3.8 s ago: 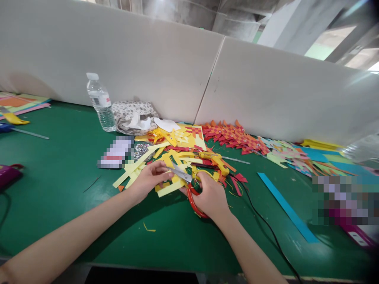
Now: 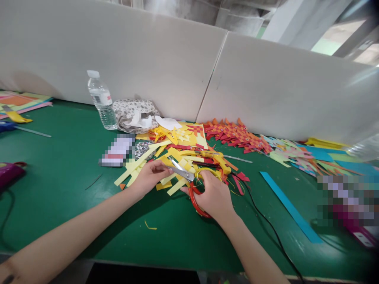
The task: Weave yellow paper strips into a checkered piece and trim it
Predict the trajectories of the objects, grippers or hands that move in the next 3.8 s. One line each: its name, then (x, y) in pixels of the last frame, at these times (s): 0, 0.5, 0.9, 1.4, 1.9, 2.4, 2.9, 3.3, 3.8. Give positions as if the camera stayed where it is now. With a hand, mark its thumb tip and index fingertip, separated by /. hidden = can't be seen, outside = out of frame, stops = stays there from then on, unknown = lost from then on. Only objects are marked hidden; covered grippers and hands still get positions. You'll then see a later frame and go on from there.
right hand: (188, 186)/(199, 177) (188, 185)/(199, 177) (188, 185)/(199, 177) (187, 185)/(198, 178) (185, 187)/(198, 181) (184, 188)/(198, 184) (185, 187)/(199, 183) (185, 188)/(198, 185) (185, 189)/(199, 187)

